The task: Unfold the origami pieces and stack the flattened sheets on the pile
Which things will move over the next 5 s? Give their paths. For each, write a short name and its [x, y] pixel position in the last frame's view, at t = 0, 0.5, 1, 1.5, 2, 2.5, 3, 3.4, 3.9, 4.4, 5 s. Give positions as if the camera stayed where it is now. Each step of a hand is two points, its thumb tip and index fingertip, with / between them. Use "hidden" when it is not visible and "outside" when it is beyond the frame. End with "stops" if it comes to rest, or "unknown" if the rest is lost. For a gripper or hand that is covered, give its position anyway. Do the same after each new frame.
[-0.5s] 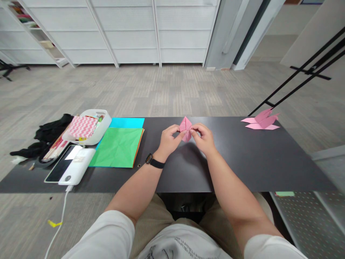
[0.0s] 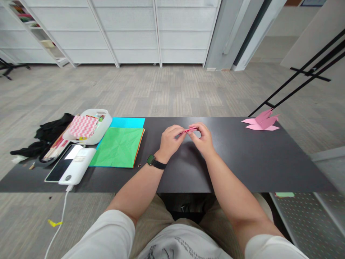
pink origami paper: [189, 130] [188, 130] [187, 135] [185, 134] [185, 134] [182, 134] [180, 135] [185, 130] [190, 131] [189, 133] [189, 129]
left hand: [187, 132]/[186, 134] [185, 131]/[186, 131] [183, 133]/[185, 133] [184, 134]/[186, 131] [187, 134]/[190, 132] [189, 135]/[188, 134] [189, 134]/[186, 135] [189, 136]/[185, 126] [185, 131]/[185, 132] [186, 133]/[186, 130] [185, 131]/[183, 131]
right hand: [188, 132]/[189, 129] [192, 131]/[188, 128] [193, 131]/[188, 133] [192, 132]/[186, 132] [188, 133]/[187, 129] [188, 133]/[188, 134] [189, 133]/[188, 135] [192, 129]/[191, 132] [188, 134]/[189, 121] [192, 133]/[188, 132] [189, 132]/[190, 136]

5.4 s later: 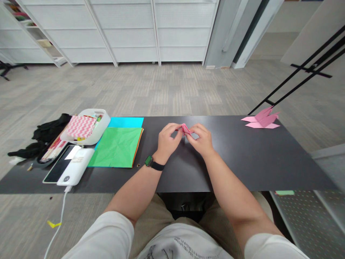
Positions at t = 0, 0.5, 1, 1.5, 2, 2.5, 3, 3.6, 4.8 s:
pink origami paper: [185, 129] [186, 129] [191, 133] [192, 134] [191, 133] [187, 128] stops
left hand: [181, 129]/[184, 128] [182, 131]/[184, 129] [183, 133]/[186, 134] [185, 135]/[187, 136] [184, 135]/[186, 129] [183, 129]/[181, 131] [182, 128]/[178, 121] [178, 129]/[182, 129] [185, 132]/[185, 125]
right hand: [187, 133]/[187, 135] [188, 132]/[187, 133] [189, 131]/[189, 131] [189, 132]/[190, 132] [191, 131]/[190, 131] [191, 130]/[191, 132] [191, 129]/[192, 121] [192, 129]/[194, 132] [190, 130]/[191, 130]

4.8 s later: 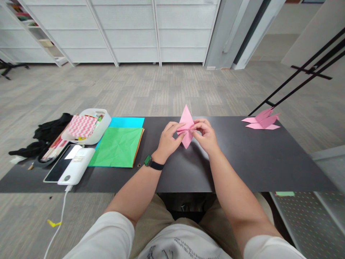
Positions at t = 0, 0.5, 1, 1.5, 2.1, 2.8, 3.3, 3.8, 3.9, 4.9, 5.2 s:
pink origami paper: [186, 127] [187, 131] [183, 129] [182, 124] [181, 121] [183, 122] [184, 122] [191, 124] [192, 124] [185, 131] [184, 130]
left hand: [185, 133]/[186, 125] [185, 131]/[184, 134] [182, 129]/[179, 130] [188, 133]/[183, 131] [187, 132]/[182, 130] [186, 130]/[185, 128] [185, 130]/[182, 132] [180, 129]/[179, 132] [177, 128]/[177, 131] [181, 132]/[176, 125] [170, 124]/[171, 126]
right hand: [191, 130]/[192, 131] [188, 133]/[190, 125] [185, 135]/[187, 136] [188, 132]/[186, 130] [186, 132]/[184, 128] [190, 132]/[189, 127] [193, 125]/[192, 128] [210, 119]/[208, 122] [211, 119]/[210, 122] [198, 125]/[200, 126] [197, 129]/[201, 118]

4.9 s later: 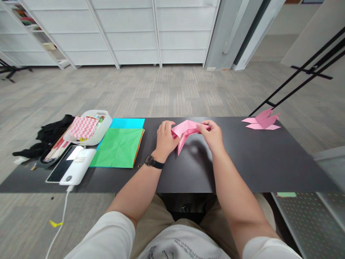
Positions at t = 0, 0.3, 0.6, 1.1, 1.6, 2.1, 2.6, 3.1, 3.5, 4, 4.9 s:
pink origami paper: [184, 132] [184, 130] [185, 132] [189, 136] [188, 137] [189, 136] [189, 129] [186, 126] [188, 128] [196, 124] [198, 121]
left hand: [181, 133]/[175, 125] [169, 124]/[170, 127] [170, 124]/[169, 131] [178, 128]/[176, 127] [173, 123]/[170, 126] [163, 117]/[169, 121] [176, 127]/[175, 131] [169, 122]/[167, 131] [172, 123]/[171, 128] [184, 133]/[182, 134] [177, 130]/[175, 133]
right hand: [198, 125]/[200, 126] [197, 130]/[200, 118] [206, 124]/[209, 117] [210, 121]/[209, 120] [207, 122]/[207, 120] [208, 121]/[209, 120] [212, 119]/[215, 113] [194, 132]/[197, 124] [202, 126]/[203, 124] [211, 121]/[212, 120] [214, 122]/[216, 120]

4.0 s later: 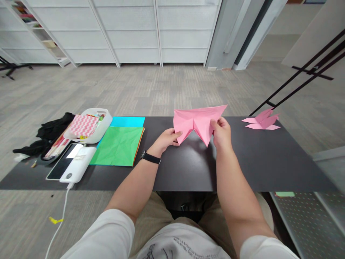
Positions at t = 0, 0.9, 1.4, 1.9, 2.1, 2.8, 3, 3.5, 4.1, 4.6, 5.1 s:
pink origami paper: [196, 123] [198, 120] [197, 125] [185, 146] stops
left hand: [184, 132]/[182, 133] [177, 129]/[175, 132] [169, 128]/[171, 127] [170, 128]/[174, 123] [183, 139]/[183, 131] [189, 145]/[188, 133] [189, 145]/[187, 133] [189, 145]/[187, 133] [167, 131]/[161, 122] [191, 153]/[190, 139] [193, 156]/[191, 139]
right hand: [211, 121]/[212, 119] [214, 121]/[216, 119] [213, 122]/[213, 121] [203, 140]/[199, 141] [207, 135]/[200, 136] [189, 140]/[185, 132] [192, 141]/[189, 131] [195, 136]/[195, 127] [190, 141]/[191, 130] [191, 140]/[191, 130] [203, 153]/[200, 139]

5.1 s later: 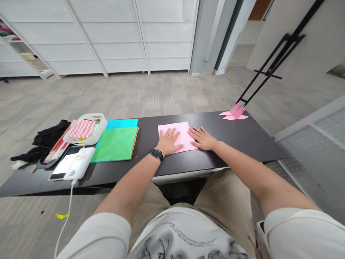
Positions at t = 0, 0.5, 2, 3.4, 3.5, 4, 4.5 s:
pink origami paper: [177, 137] [176, 138] [178, 132] [119, 131] [117, 137] [118, 143] [116, 144]
left hand: [183, 145]/[180, 132] [183, 145]/[180, 132] [168, 142]/[166, 142] [104, 132]/[98, 129] [101, 136]/[94, 133] [115, 138]/[112, 132] [132, 141]/[127, 135]
right hand: [191, 142]/[187, 132] [187, 144]/[184, 132] [196, 135]/[189, 128] [180, 130]/[178, 132] stops

